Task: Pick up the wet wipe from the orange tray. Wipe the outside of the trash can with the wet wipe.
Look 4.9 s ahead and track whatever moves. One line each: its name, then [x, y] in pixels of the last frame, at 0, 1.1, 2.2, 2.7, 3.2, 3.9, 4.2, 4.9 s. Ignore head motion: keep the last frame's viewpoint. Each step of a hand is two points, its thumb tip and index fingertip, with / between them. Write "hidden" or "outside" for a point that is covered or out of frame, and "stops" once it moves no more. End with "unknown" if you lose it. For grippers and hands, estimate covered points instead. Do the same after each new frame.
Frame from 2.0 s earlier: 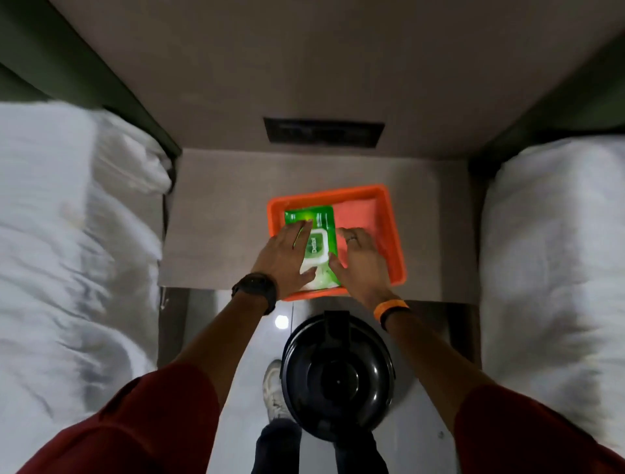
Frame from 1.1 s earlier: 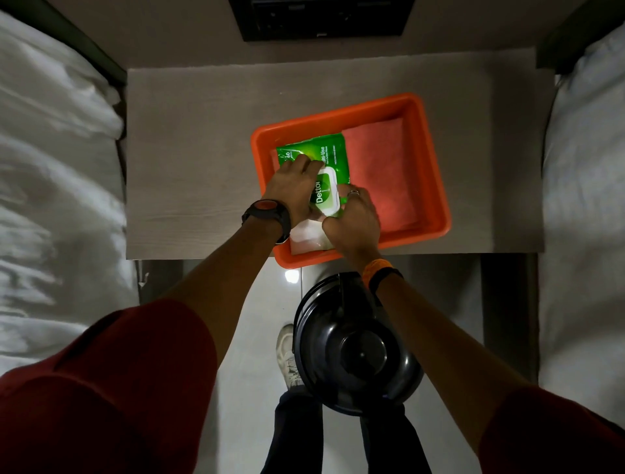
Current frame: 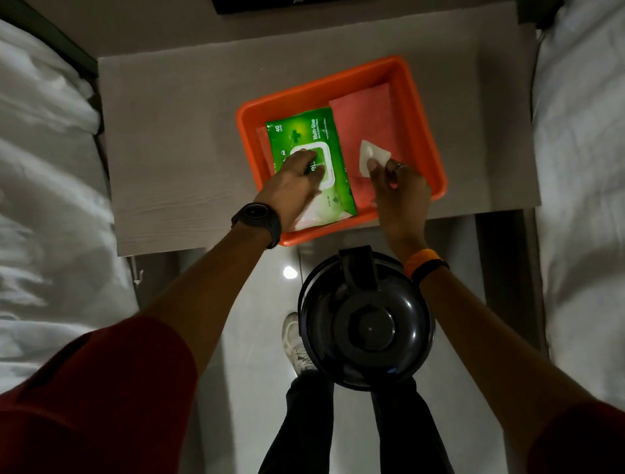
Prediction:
black pedal trash can: [366, 321] [369, 327] [373, 327] [374, 324] [381, 325] [372, 338] [370, 332] [382, 331]
white wet wipe: [372, 158] [480, 334] [380, 324] [400, 311] [406, 320] [417, 294] [396, 335] [370, 329]
green Dettol wipes pack: [311, 169] [319, 191] stops
left hand: [319, 186]/[322, 164] [419, 335]/[423, 304] [346, 350]/[355, 343] [348, 343]/[355, 337] [363, 338]/[368, 331] [364, 330]/[373, 325] [364, 310]/[376, 305] [352, 311]/[355, 280]
right hand: [374, 161]/[375, 184] [475, 329]/[484, 327] [387, 337]/[383, 310] [405, 322]/[411, 294] [398, 339]/[408, 307] [416, 299]/[416, 285] [387, 365]/[396, 322] [362, 348]/[376, 317]

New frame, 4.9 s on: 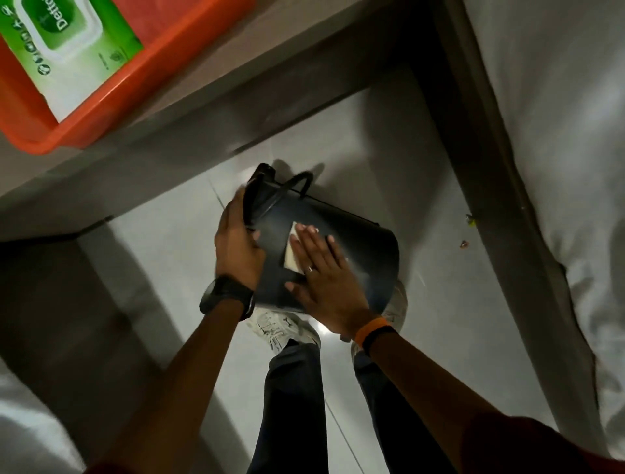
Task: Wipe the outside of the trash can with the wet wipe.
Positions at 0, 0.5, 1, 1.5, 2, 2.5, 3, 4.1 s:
black pedal trash can: [317, 249] [314, 260] [324, 261] [287, 254] [288, 240] [297, 244] [298, 233] [320, 193]
white wet wipe: [294, 249] [322, 239] [381, 242] [273, 262] [352, 230] [358, 232] [366, 232] [357, 196]
left hand: [254, 233]/[243, 190] [257, 253]/[249, 210] [262, 267]/[256, 229] [227, 238]/[218, 212] [284, 232]/[254, 184] [282, 239]/[252, 183] [308, 207]/[263, 151] [341, 191]/[308, 130]
right hand: [289, 277]/[299, 233] [300, 260]/[331, 225] [360, 256]/[391, 231] [268, 306]/[278, 250] [336, 236]/[357, 218] [341, 244]/[366, 222] [349, 241]/[371, 222] [346, 220]/[367, 189]

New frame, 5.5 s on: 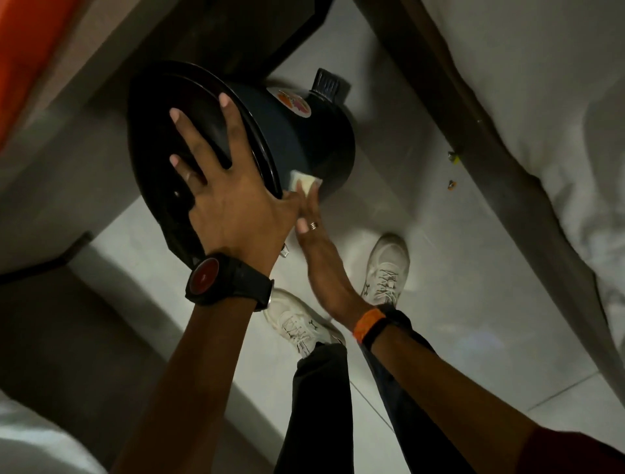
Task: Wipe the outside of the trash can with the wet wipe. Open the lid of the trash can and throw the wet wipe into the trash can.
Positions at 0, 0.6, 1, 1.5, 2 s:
black pedal trash can: [249, 151] [260, 165] [252, 210] [220, 227] [212, 235]
white wet wipe: [305, 184] [365, 210] [369, 209] [386, 202] [358, 318]
left hand: [311, 185]/[230, 107] [267, 262]/[320, 186] [189, 280]/[260, 241] [235, 322]/[240, 265] [217, 440]/[212, 395]
right hand: [298, 216]/[308, 180] [362, 212]/[366, 211] [366, 192]/[355, 189] [384, 204]/[392, 197] [371, 321]/[366, 303]

